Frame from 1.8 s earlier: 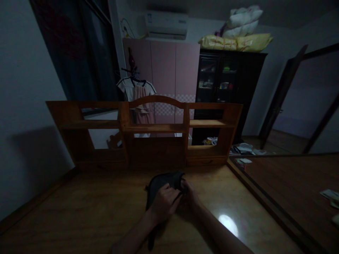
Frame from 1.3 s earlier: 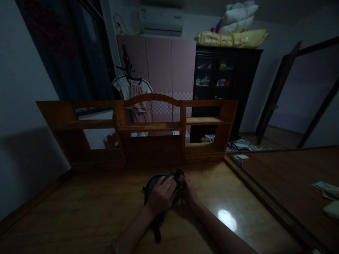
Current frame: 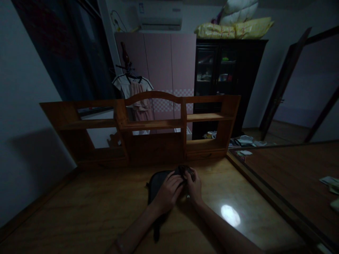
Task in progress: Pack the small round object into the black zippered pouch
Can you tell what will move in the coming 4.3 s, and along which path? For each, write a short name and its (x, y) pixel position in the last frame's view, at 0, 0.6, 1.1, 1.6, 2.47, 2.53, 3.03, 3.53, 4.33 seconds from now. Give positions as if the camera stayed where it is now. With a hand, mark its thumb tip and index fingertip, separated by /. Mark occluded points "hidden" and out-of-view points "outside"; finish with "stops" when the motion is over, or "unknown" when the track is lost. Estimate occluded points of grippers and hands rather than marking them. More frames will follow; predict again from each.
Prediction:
black zippered pouch with yellow lining: (160, 190) (159, 189) (160, 191) (162, 189) (161, 192) (161, 192) (163, 195) stops
small round dark glossy object (folded sunglasses): (186, 174) (182, 172) (186, 177) (185, 174) (183, 174) (182, 174) (182, 173) (181, 175) (180, 178)
left hand: (182, 187)/(187, 182) (175, 186)/(182, 182) (177, 190)/(184, 187) (179, 194)/(190, 184) (179, 182)/(184, 181) (177, 180)/(182, 179) (175, 178)/(180, 178) (178, 183)/(181, 189) (174, 179)/(177, 179)
right hand: (188, 172)/(188, 169) (182, 174)/(182, 168) stops

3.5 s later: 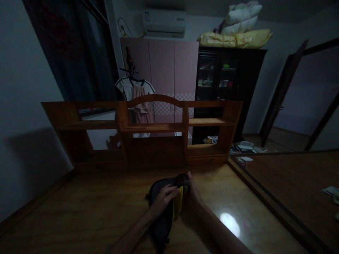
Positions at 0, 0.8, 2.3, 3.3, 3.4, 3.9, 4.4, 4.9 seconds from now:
black zippered pouch with yellow lining: (163, 205) (161, 204) (159, 205) (156, 205) stops
small round dark glossy object (folded sunglasses): (182, 181) (181, 184) (178, 185) (177, 186) (177, 186) (180, 185) (181, 183) (184, 183)
left hand: (179, 190)/(181, 196) (174, 185)/(177, 185) (176, 191)/(178, 182) (181, 197)/(176, 187) (181, 197)/(176, 188) (175, 192)/(173, 183) (175, 194)/(181, 191) (182, 203)/(186, 187)

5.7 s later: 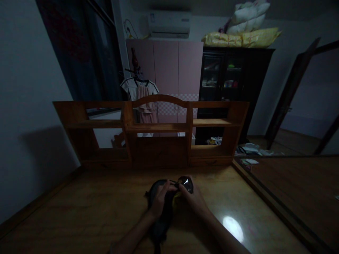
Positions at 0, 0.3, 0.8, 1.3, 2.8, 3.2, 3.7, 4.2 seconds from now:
left hand: (167, 186)/(176, 188) (175, 192)/(179, 201) (184, 200)/(185, 197) (179, 190)/(187, 189) (182, 191)/(181, 185) (183, 192)/(180, 190) (181, 186)/(185, 182) (187, 201)/(192, 193)
right hand: (181, 185)/(183, 180) (180, 189)/(181, 183) (180, 188)/(184, 178) (189, 180)/(186, 178) (179, 197)/(184, 169) (177, 199)/(183, 176) (190, 177)/(186, 175) unknown

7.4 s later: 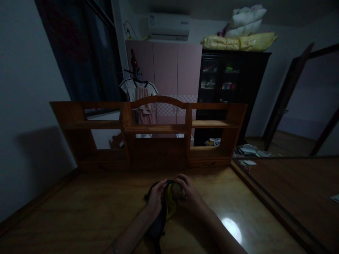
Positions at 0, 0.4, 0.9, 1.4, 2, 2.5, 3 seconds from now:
small round dark glossy object (folded sunglasses): (179, 190) (178, 189) (176, 187) (179, 190) (180, 193) (186, 187) (185, 190)
left hand: (167, 181)/(170, 182) (167, 180)/(174, 182) (177, 191)/(178, 182) (180, 196)/(180, 186) (178, 194)/(179, 193) (179, 193)/(185, 197) (184, 196)/(188, 204)
right hand: (180, 200)/(175, 180) (183, 195)/(176, 178) (183, 190)/(177, 174) (179, 196)/(180, 177) (175, 211)/(181, 179) (184, 186)/(183, 182) (187, 179)/(180, 188)

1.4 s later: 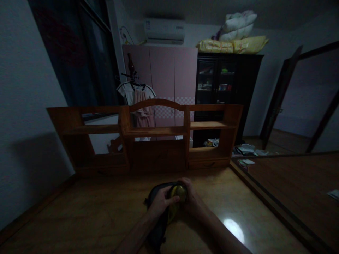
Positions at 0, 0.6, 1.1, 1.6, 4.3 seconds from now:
small round dark glossy object (folded sunglasses): (180, 192) (181, 196) (187, 189) (185, 192) (185, 195)
left hand: (181, 198)/(181, 188) (179, 196)/(180, 196) (180, 196)/(186, 200) (185, 198)/(190, 206) (183, 201)/(184, 204)
right hand: (180, 198)/(181, 179) (176, 214)/(181, 181) (185, 188)/(183, 184) (188, 181)/(181, 190) (186, 184)/(181, 190)

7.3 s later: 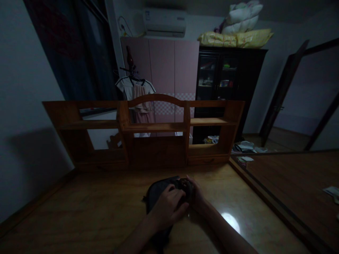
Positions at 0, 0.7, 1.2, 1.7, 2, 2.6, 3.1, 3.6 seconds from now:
left hand: (187, 204)/(188, 200) (184, 198)/(187, 198) (187, 204)/(189, 186) (187, 199)/(192, 190) (177, 191)/(185, 191) (175, 189)/(184, 191) (183, 201)/(188, 188) (188, 204)/(190, 185)

